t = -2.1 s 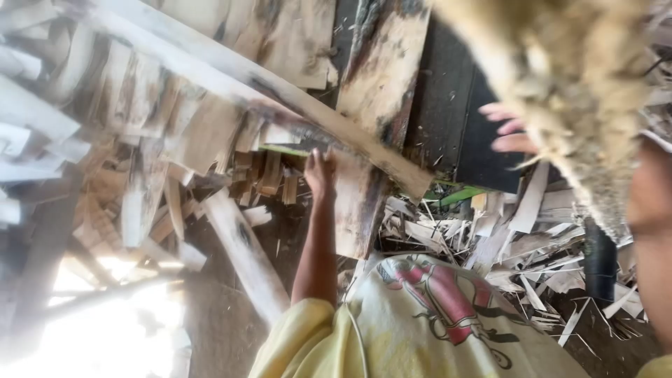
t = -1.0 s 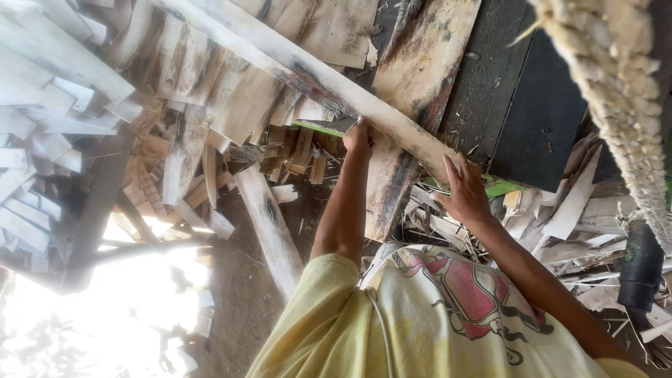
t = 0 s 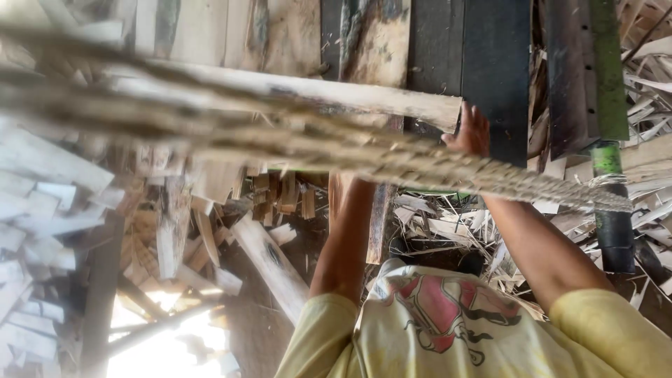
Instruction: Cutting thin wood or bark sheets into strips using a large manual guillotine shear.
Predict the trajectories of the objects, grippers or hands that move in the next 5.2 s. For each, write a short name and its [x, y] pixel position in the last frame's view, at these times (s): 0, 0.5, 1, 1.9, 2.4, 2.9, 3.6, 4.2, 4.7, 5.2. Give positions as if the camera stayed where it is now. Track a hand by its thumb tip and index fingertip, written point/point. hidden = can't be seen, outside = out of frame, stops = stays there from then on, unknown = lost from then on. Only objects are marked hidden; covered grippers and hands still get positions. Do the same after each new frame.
pale wood strip with dark bark edge: [252, 103] [266, 100] [295, 156] [329, 137] [382, 105] [408, 99] [464, 103] [395, 111] [405, 77] [427, 100]
long wood strip with reddish-brown end: [284, 86] [292, 81] [324, 71] [307, 80] stops
green guillotine blade arm with black handle: [598, 84] [598, 84] [598, 84] [598, 84] [605, 83] [661, 71] [658, 83] [596, 101] [650, 80] [644, 89]
left hand: [378, 142]/[379, 140] [382, 155]/[378, 148] [356, 182]/[359, 183] [304, 144]/[319, 137] [388, 108]/[393, 106] [418, 108]/[411, 108] [463, 111]/[460, 113] [454, 115]/[449, 117] [440, 128]/[439, 121] [394, 147]/[400, 151]
right hand: [440, 133]/[467, 100] [454, 158]/[461, 162] [477, 125]/[498, 109] [526, 229]/[542, 215] [583, 221]/[614, 188] [582, 241]/[608, 204] [586, 246]/[619, 218] [544, 245]/[564, 231] [575, 241]/[589, 230] [573, 245]/[585, 234]

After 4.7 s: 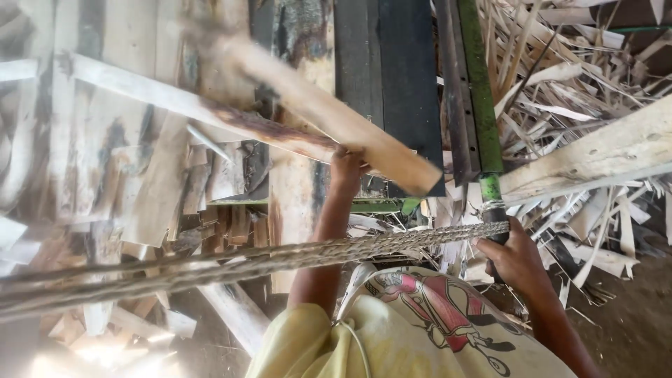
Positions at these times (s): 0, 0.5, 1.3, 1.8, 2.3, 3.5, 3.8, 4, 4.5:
pale wood strip with dark bark edge: [315, 107] [342, 125] [325, 143] [309, 142] [351, 128] [376, 80] [383, 100] stops
long wood strip with reddish-brown end: [220, 113] [220, 113] [220, 113] [220, 113] [220, 113] [220, 113] [226, 125] [221, 132] [226, 145]
green guillotine blade arm with black handle: [472, 105] [471, 111] [459, 119] [465, 116] [462, 129] [478, 106] [477, 116] [477, 118] [470, 120]
left hand: [358, 149]/[357, 143] [323, 171]/[329, 174] [308, 178]/[321, 180] [282, 167]/[284, 162] [312, 137]/[310, 133] [363, 94]/[344, 91] [373, 157]/[357, 139] [361, 172]/[349, 154] [410, 183]/[379, 164]
right hand: [477, 239]/[488, 226] [476, 242]/[487, 230] [487, 255]/[495, 226] [487, 255]/[496, 225] [483, 258]/[494, 232] [490, 246]/[496, 233] [489, 250]/[497, 225] [488, 250]/[498, 225] [480, 253]/[493, 227]

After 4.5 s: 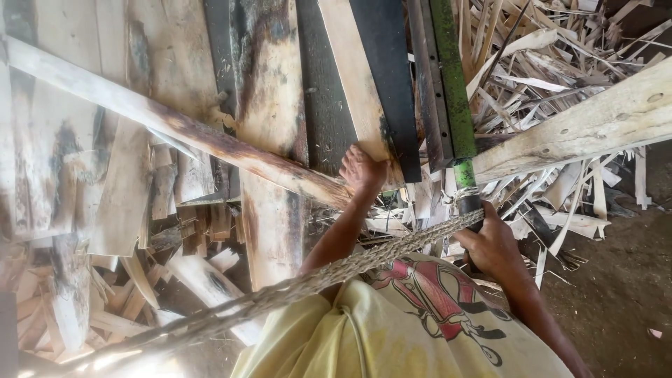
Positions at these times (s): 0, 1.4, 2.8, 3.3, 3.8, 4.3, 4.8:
pale wood strip with dark bark edge: [355, 73] [400, 75] [406, 89] [381, 80] [336, 107] [288, 130] [198, 126]
green guillotine blade arm with black handle: [446, 97] [451, 104] [452, 114] [438, 115] [430, 98] [437, 68] [437, 68]
left hand: [390, 162]/[358, 143] [404, 119]/[385, 87] [393, 113]/[390, 86] [388, 129]/[365, 94] [348, 167]/[350, 167] [313, 174]/[312, 169] [258, 199]/[248, 185]
right hand: [458, 233]/[471, 206] [454, 231]/[474, 200] [454, 231]/[473, 206] [445, 235]/[460, 212] [441, 214]/[438, 200] [351, 233]/[356, 227] [318, 223]/[315, 200]

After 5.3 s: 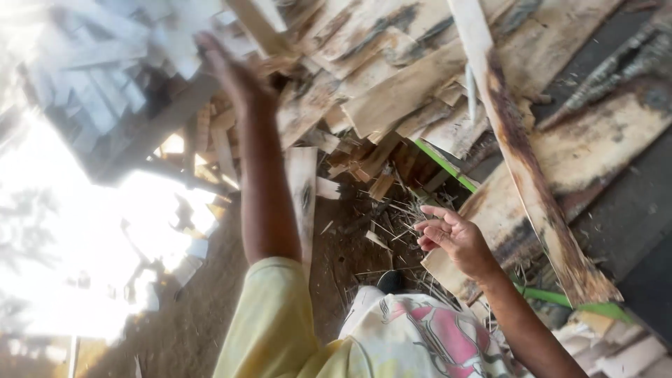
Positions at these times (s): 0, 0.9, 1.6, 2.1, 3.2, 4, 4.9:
long wood strip with reddish-brown end: [504, 121] [468, 95] [460, 129] [448, 129] [519, 203] [554, 225] [543, 214]
left hand: [199, 39]/[198, 39] [417, 214]/[417, 212] [474, 99]/[465, 107] [475, 128]/[479, 128] [498, 181]/[495, 181] [553, 212]/[540, 211] [515, 222]/[522, 212]
right hand: [429, 226]/[424, 206] [507, 254]/[536, 228] [555, 328]/[551, 315] [548, 354]/[558, 348] outside outside outside/[606, 369]

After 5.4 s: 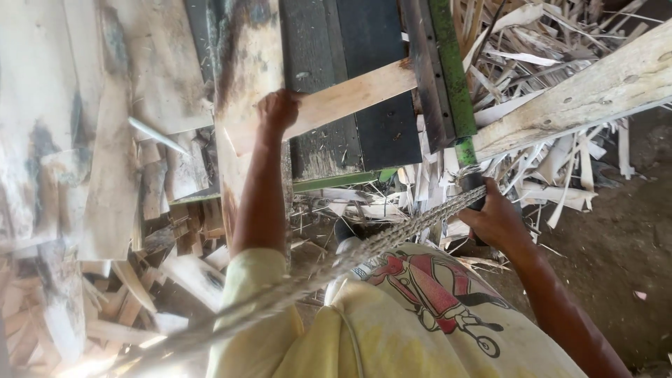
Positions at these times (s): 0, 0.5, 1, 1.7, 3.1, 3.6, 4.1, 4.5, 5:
long wood strip with reddish-brown end: [331, 103] [348, 101] [334, 122] [342, 117] hidden hidden hidden hidden hidden
wide wood sheet with bark patches: [250, 68] [250, 68] [250, 68] [250, 68] [218, 131] [245, 89] [249, 73] [258, 70] [243, 117]
green guillotine blade arm with black handle: [443, 79] [484, 59] [433, 96] [392, 97] stops
left hand: [295, 99]/[304, 99] [313, 93]/[321, 94] [311, 132]/[315, 125] [341, 163]/[338, 157] [232, 235]/[218, 233] [266, 207]/[277, 206] [279, 208]/[281, 209] [267, 222]/[265, 222] [253, 334]/[249, 324]
right hand: [460, 214]/[473, 187] [498, 208]/[512, 182] [462, 227]/[472, 206] [421, 219]/[413, 207] [336, 245]/[328, 237] [322, 216]/[323, 209] [341, 211]/[342, 195] [333, 240]/[318, 221] [297, 221]/[295, 208]

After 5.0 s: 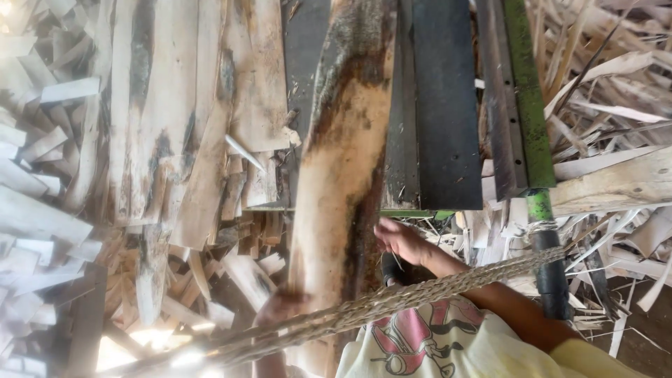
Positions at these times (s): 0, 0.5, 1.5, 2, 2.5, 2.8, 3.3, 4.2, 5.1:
wide wood sheet with bark patches: [346, 126] [338, 146] [403, 150] [419, 128] [421, 127] [417, 128] [425, 126] [360, 134] [425, 149]
green guillotine blade arm with black handle: [520, 110] [520, 110] [520, 110] [520, 110] [543, 103] [516, 118] [546, 104] [538, 116] [538, 116]
left hand: [315, 329]/[313, 318] [267, 341]/[261, 300] [307, 226]/[324, 235] [329, 171]/[331, 173] [314, 150]/[316, 153] [313, 149]/[315, 152] [317, 148]/[318, 152] [315, 122]/[311, 119] [420, 241]/[420, 236]
right hand: [376, 229]/[373, 217] [343, 261]/[339, 248] [385, 199]/[386, 205] [487, 223]/[469, 215] [543, 262]/[568, 218] [527, 265]/[546, 226] [566, 252]/[580, 220] [487, 238]/[520, 215] [482, 234]/[478, 227]

